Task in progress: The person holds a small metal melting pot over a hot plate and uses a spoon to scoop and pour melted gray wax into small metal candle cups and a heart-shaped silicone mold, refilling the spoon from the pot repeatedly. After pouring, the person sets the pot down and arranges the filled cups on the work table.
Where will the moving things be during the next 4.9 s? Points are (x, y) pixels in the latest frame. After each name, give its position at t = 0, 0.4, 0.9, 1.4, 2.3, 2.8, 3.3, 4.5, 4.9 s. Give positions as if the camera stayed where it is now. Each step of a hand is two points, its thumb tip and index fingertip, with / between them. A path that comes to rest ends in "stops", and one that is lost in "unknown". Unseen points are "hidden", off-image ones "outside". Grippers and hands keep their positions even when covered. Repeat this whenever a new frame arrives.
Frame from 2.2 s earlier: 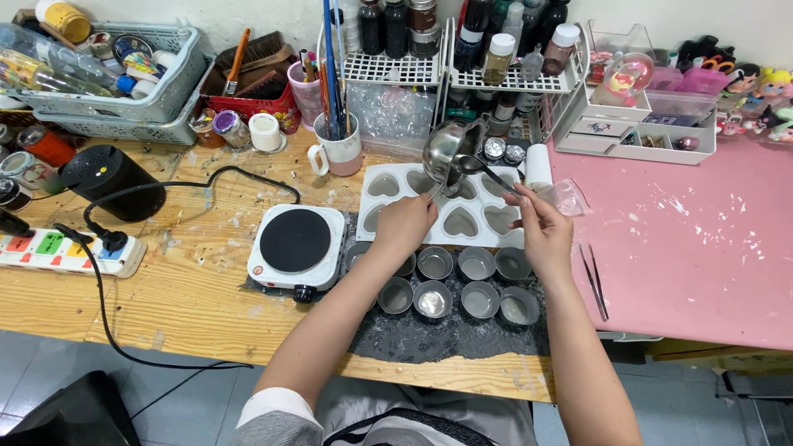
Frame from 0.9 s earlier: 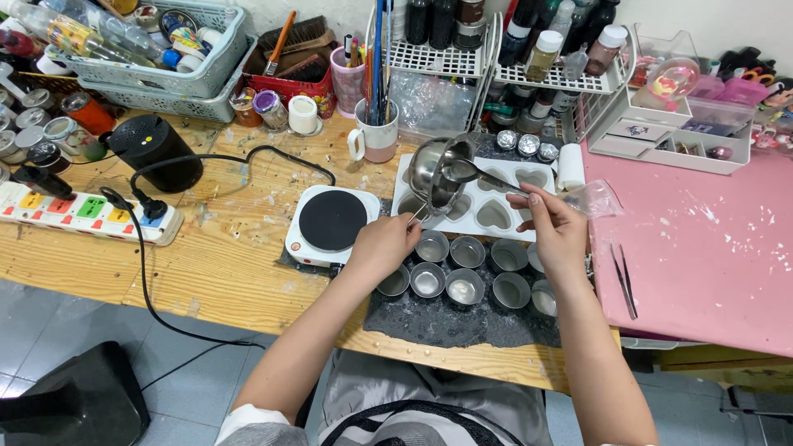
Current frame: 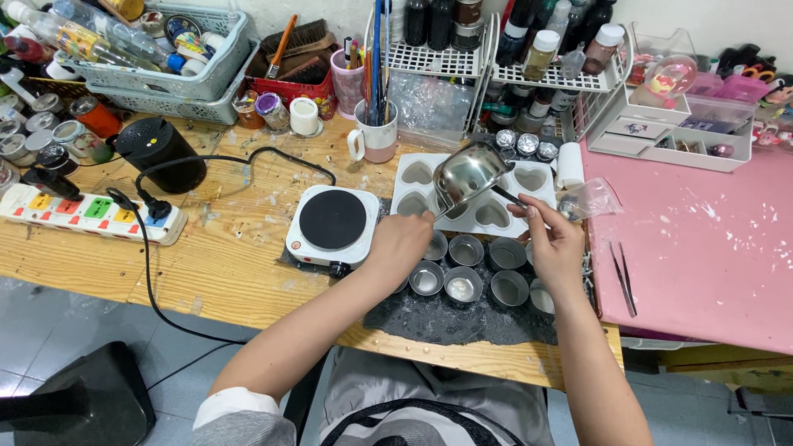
small steel melting pot with wire handle: (470, 175) (479, 176) (483, 176) (479, 174) (442, 162) (433, 156) (430, 159) (432, 176) (435, 177)
metal spoon: (502, 192) (512, 199) (518, 201) (517, 196) (492, 201) (487, 204) (485, 202) (480, 204) (465, 202)
left hand: (419, 230)/(418, 225) (423, 232)/(424, 225) (425, 230)/(426, 224) (424, 226)/(424, 221) (426, 221)/(419, 223) (422, 216)/(416, 221) (423, 216)/(421, 226) (436, 225)/(442, 233) (444, 224)/(451, 229)
right hand: (530, 209)/(519, 197) (536, 215)/(526, 200) (539, 217)/(529, 202) (544, 219)/(535, 202) (531, 227)/(523, 216) (527, 233)/(520, 223) (523, 232)/(516, 222) (519, 247)/(512, 235) (506, 238)/(497, 225)

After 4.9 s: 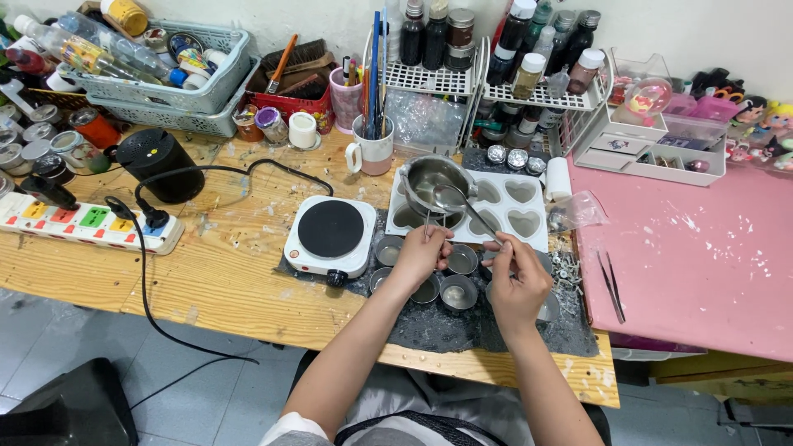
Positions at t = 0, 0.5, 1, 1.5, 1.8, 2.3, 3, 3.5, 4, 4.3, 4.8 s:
small steel melting pot with wire handle: (436, 186) (440, 189) (414, 200) (329, 219) (327, 214) (323, 207) (321, 207) (325, 211) stops
metal spoon: (467, 208) (523, 176) (488, 172) (389, 169) (363, 162) (378, 176) (385, 201) (369, 198) (368, 155) (367, 157) (389, 172)
left hand: (444, 231)/(451, 237) (431, 239)/(437, 251) (390, 254)/(395, 267) (300, 271)/(320, 288) (278, 254)/(298, 276) (278, 247)/(294, 269) (281, 250)/(301, 270) (291, 258)/(312, 276) (283, 251)/(298, 259) (272, 242)/(282, 244) (260, 244)/(275, 236)
right hand: (506, 243)/(497, 231) (574, 206)/(564, 197) (546, 183)/(540, 178) (454, 167)/(437, 163) (413, 155)/(402, 154) (432, 156)/(420, 160) (442, 193)/(432, 193) (422, 205)/(412, 200) (423, 148)/(411, 147) (418, 147)/(406, 146) (446, 160)/(436, 161)

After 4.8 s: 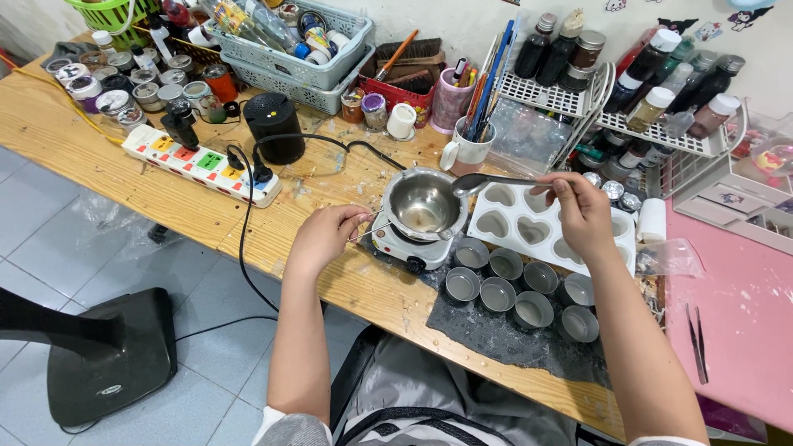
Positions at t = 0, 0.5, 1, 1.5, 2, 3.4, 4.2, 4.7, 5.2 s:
metal spoon: (492, 181) (492, 211) (491, 170) (499, 178) (499, 209) (475, 179) (428, 171) (447, 189) (421, 186)
left hand: (357, 221)/(370, 217) (365, 222)/(372, 223) (362, 212)/(370, 216) (365, 204)/(369, 208) (362, 208)/(369, 211) (432, 263)/(453, 263) (445, 269)/(460, 261) (442, 268)/(457, 258) (439, 269)/(452, 260)
right hand: (556, 181)/(543, 180) (553, 227)/(539, 220) (551, 177)/(537, 174) (562, 180)/(547, 179) (562, 221)/(549, 218) (497, 187)/(493, 183) (463, 186)/(454, 178) (481, 199)/(469, 193) (477, 188)/(463, 185)

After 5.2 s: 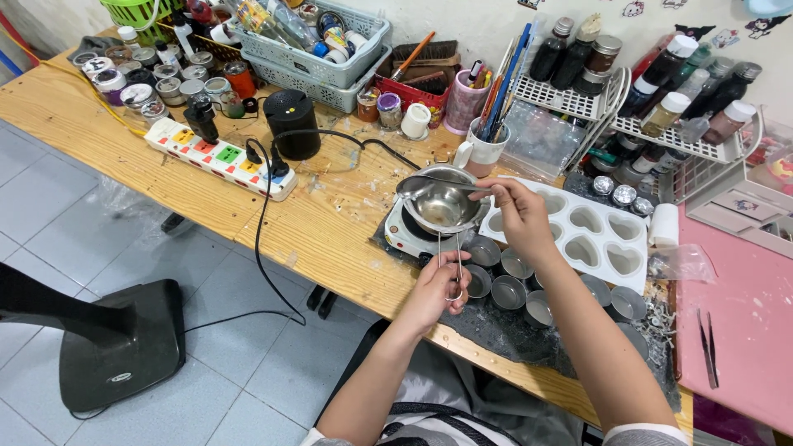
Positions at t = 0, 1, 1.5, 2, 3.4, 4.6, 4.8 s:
metal spoon: (437, 183) (475, 172) (460, 211) stops
left hand: (453, 266)/(466, 258) (450, 263)/(462, 256) (436, 262)/(449, 253) (428, 276)/(444, 267) (614, 390)/(611, 386) (611, 370)/(618, 362) (610, 371)/(616, 365)
right hand: (494, 187)/(480, 183) (510, 199)/(501, 186) (523, 218)/(520, 198) (601, 342)/(592, 328) (658, 370)/(670, 365) (601, 373)/(610, 369) (602, 376)/(611, 369)

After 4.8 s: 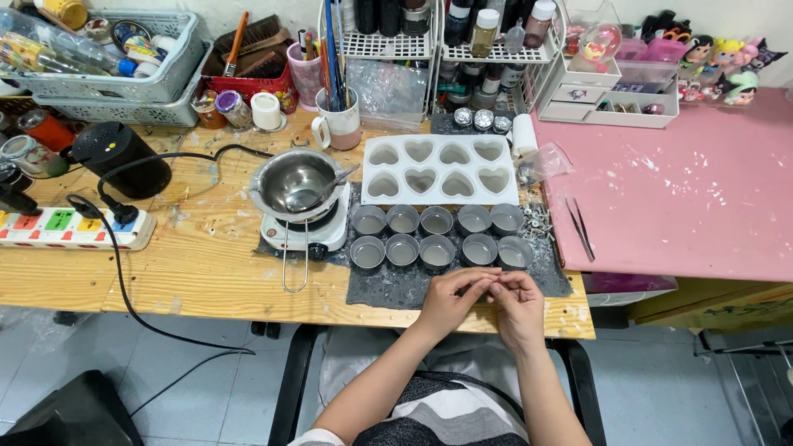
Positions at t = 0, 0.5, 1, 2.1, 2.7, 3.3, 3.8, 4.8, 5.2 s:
small candle wick with metal tab: hidden (495, 280) (499, 281) (494, 277) (489, 247) (477, 245) stops
left hand: (489, 283)/(493, 276) (490, 289)/(496, 277) (492, 286)/(492, 277) (486, 283)/(483, 274) (477, 270)/(466, 245) (480, 264)/(460, 241) stops
right hand: (498, 287)/(503, 279) (491, 290)/(496, 279) (499, 288)/(500, 283) (497, 284)/(502, 279) (498, 251)/(499, 245) (480, 246)/(483, 242) stops

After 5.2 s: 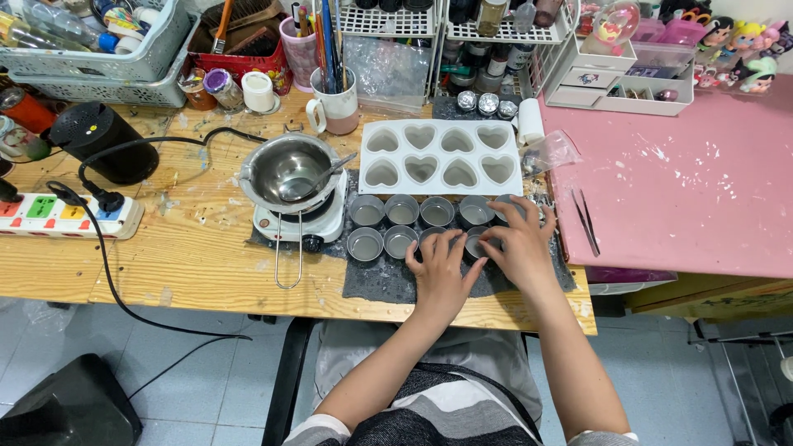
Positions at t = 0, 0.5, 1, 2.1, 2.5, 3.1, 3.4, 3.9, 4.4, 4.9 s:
small candle wick with metal tab: hidden hidden hidden hidden hidden hidden hidden (557, 230) (551, 229) (493, 202)
left hand: (483, 263)/(462, 236) (483, 263)/(463, 236) (484, 263)/(463, 236) (484, 265)/(475, 245) (486, 266)/(477, 243) (487, 266)/(480, 245) (487, 268)/(482, 246) (488, 268)/(481, 247) (493, 273)/(492, 249) (472, 262)/(470, 232)
right hand: (482, 247)/(486, 243) (483, 246)/(488, 241) (483, 247)/(487, 242) (482, 247)/(486, 244) (512, 233)/(513, 222) (559, 245)/(565, 238) (545, 243)/(554, 236) (555, 237)/(562, 236) (559, 235)/(564, 228) (501, 205)/(500, 196)

